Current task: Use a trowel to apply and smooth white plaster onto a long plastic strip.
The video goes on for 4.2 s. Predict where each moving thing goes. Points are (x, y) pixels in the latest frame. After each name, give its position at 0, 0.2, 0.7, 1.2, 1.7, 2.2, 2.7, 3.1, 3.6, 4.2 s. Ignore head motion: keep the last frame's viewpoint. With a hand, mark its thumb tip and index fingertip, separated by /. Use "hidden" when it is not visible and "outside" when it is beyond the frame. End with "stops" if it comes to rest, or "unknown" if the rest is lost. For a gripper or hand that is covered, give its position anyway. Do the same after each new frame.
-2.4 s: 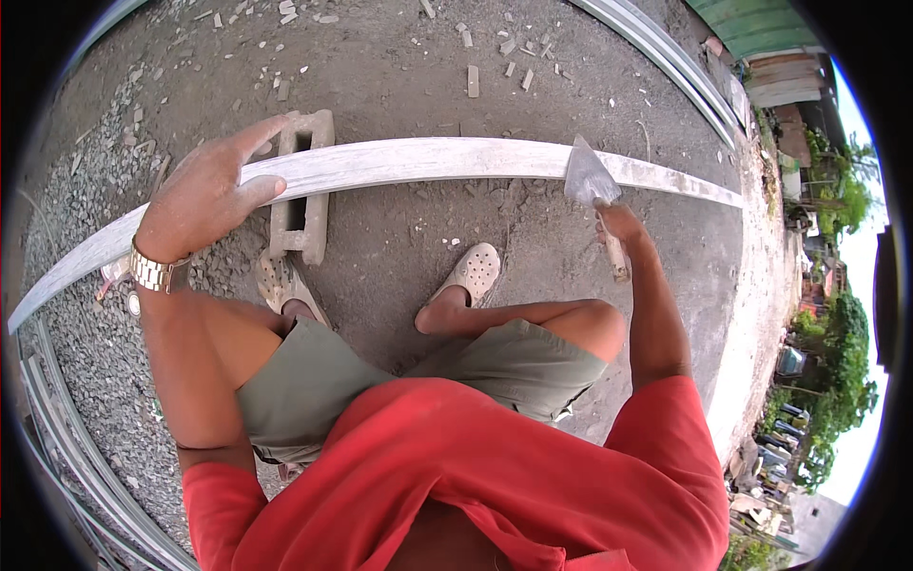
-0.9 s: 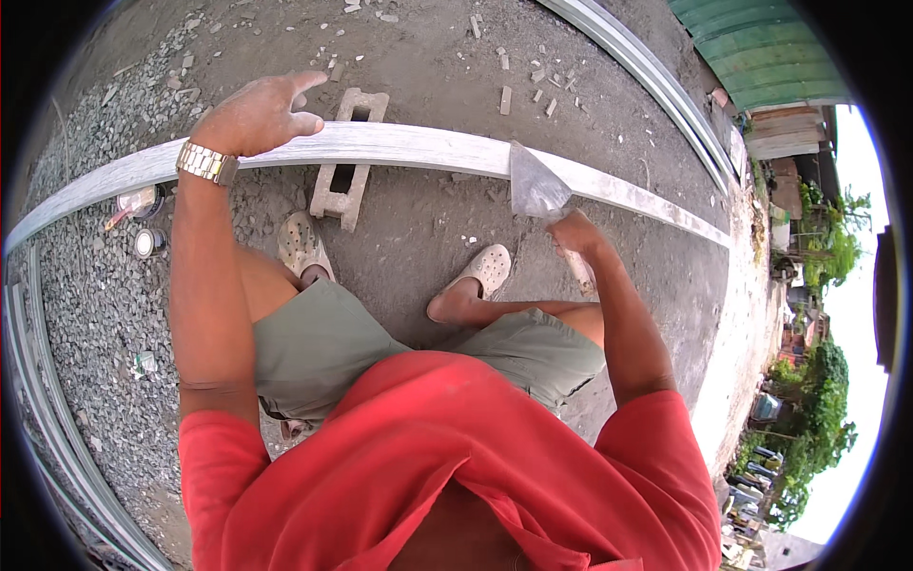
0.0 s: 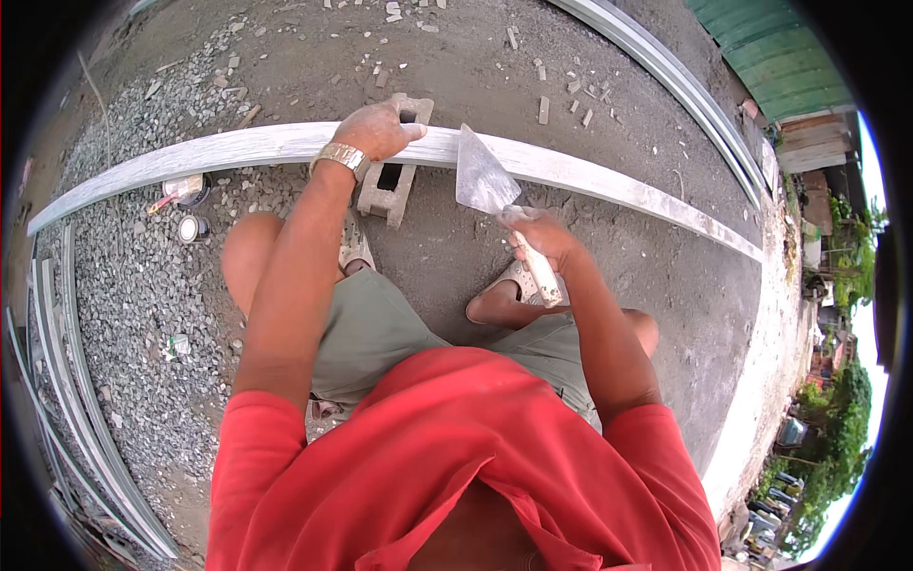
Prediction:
metal trowel with white handle: (499, 200) (437, 204) (484, 209) (422, 205) (448, 204) (500, 217) (532, 220) (395, 200) (553, 221) (452, 173)
left hand: (424, 141)/(395, 109) (422, 170)/(400, 170) (464, 172)/(460, 146) (402, 170)/(392, 144) (424, 164)/(417, 142) (484, 166)/(480, 148) (516, 168)/(515, 153) (382, 159)/(373, 131) (537, 184)/(529, 159) (472, 190)/(469, 184)
right hand: (500, 220)/(503, 231) (449, 213)/(447, 230) (496, 212)/(487, 226) (436, 205)/(431, 222) (459, 199)/(452, 216) (517, 212)/(506, 227) (549, 212)/(536, 224) (419, 193)/(413, 211) (582, 240)/(553, 238) (485, 260)/(482, 234)

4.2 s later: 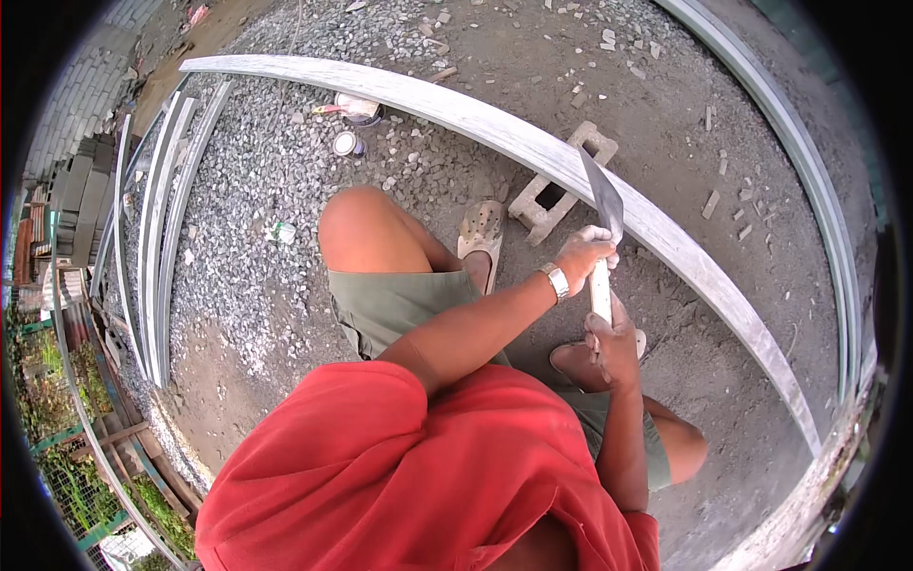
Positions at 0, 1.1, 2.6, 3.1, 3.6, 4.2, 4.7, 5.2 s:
metal trowel with white handle: (608, 224) (513, 150) (718, 354) (685, 337) (707, 387) (669, 291) (684, 306) (724, 333)
long white strip: (571, 168) (571, 168) (630, 225) (607, 227) (633, 224) (678, 249) (693, 265) (682, 253)
left hand: (617, 249)/(616, 242) (612, 217)/(611, 198) (502, 169)/(533, 131) (499, 164)/(512, 154) (521, 156)/(540, 143) (586, 111)/(601, 66) (527, 166)/(551, 135) (528, 149)/(535, 136)
right hand: (595, 319)/(605, 294) (547, 230)/(556, 204) (685, 369)/(669, 368) (680, 337)/(668, 338) (685, 372)/(678, 373) (673, 345)/(682, 350) (694, 357)/(698, 362) (724, 380)/(724, 386)

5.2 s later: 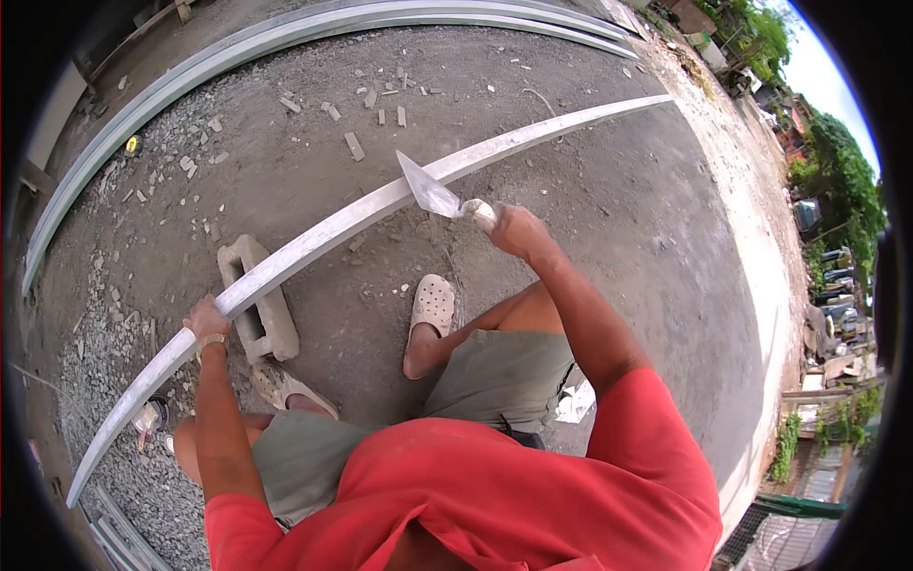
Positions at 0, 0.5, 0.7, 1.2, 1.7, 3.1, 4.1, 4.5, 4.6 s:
metal trowel with white handle: (445, 201) (565, 132) (558, 130) (480, 149) (491, 155) (537, 142) (504, 162) (479, 165) (504, 161)
long white strip: (364, 210) (370, 208) (364, 213) (357, 220) (363, 216) (360, 219) (345, 228) stops
right hand: (493, 219)/(503, 217) (548, 166)/(552, 171) (531, 152)/(535, 159) (452, 195)/(456, 198) (464, 203)/(467, 207) (499, 169)/(499, 173) (463, 202)/(465, 209) (453, 215)/(456, 220) (462, 204)/(465, 209)

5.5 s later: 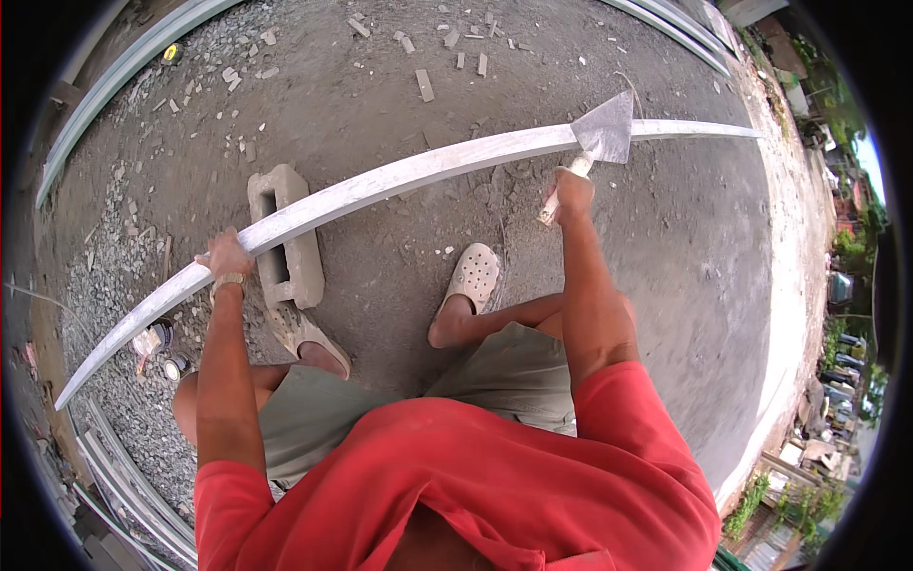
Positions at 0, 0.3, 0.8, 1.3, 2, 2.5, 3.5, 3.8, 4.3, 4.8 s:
metal trowel with white handle: (598, 146) (429, 164) (492, 158) (487, 148) (536, 146) (502, 143) (511, 148) (497, 153) (504, 163) (530, 161)
long white strip: (399, 176) (389, 183) (397, 176) (397, 176) (390, 179) (394, 178) (383, 181) stops
right hand: (557, 170)/(558, 177) (423, 233)/(435, 230) (468, 223)/(476, 224) (479, 216)/(486, 217) (503, 198)/(508, 202) (488, 211)/(494, 213) (474, 210)/(475, 216) (461, 217)/(466, 221) (450, 225)/(457, 227) (479, 221)/(486, 224)

